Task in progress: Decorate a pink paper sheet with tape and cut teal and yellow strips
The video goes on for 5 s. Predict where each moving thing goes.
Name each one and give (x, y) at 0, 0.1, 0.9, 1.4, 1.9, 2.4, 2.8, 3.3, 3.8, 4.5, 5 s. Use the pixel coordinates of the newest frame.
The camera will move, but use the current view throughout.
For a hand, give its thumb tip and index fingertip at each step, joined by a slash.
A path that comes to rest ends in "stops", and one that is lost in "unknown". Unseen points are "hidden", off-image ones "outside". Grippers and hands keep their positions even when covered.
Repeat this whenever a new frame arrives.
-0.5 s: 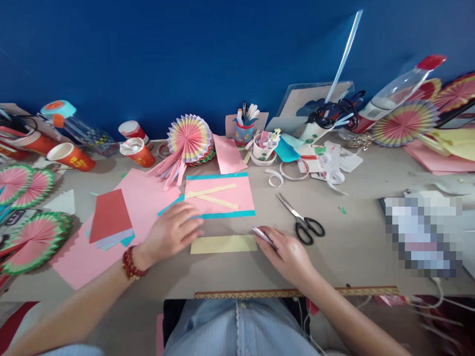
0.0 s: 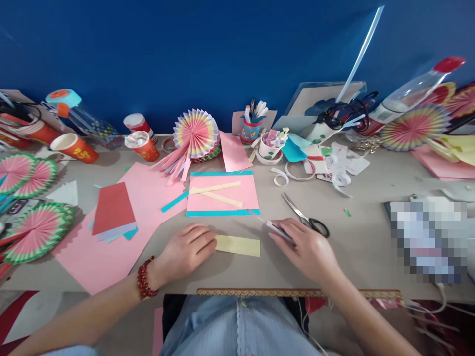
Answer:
slim pale craft knife: (278, 230) (283, 231) (289, 234) (289, 234) (289, 234) (289, 234) (289, 234) (289, 234) (289, 234) hidden hidden
left hand: (211, 246)/(215, 246) (210, 247)/(215, 246) (205, 247)/(209, 249) (201, 240)/(201, 243) (202, 237)/(198, 242) (201, 237)/(197, 242) (203, 237)/(197, 242) (198, 238)/(197, 242) (196, 245)/(196, 250) (196, 248)/(204, 245) (198, 249)/(204, 244)
right hand: (275, 235)/(270, 229) (284, 235)/(281, 229) (253, 248)/(245, 251) (252, 239)/(254, 245) (251, 236)/(255, 242) (251, 236)/(256, 242) (250, 236)/(256, 241) (251, 236)/(256, 242) (253, 241)/(255, 245) (241, 203)/(243, 200) (222, 190)/(220, 191)

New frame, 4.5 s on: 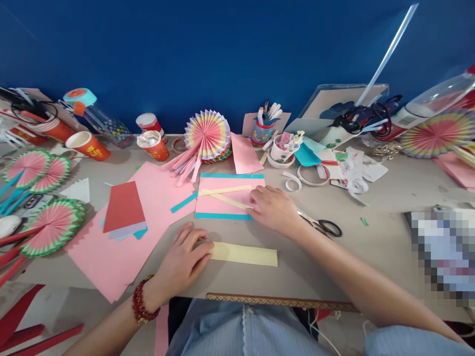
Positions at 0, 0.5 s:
right hand: (251, 206)/(254, 203) (232, 192)/(229, 193)

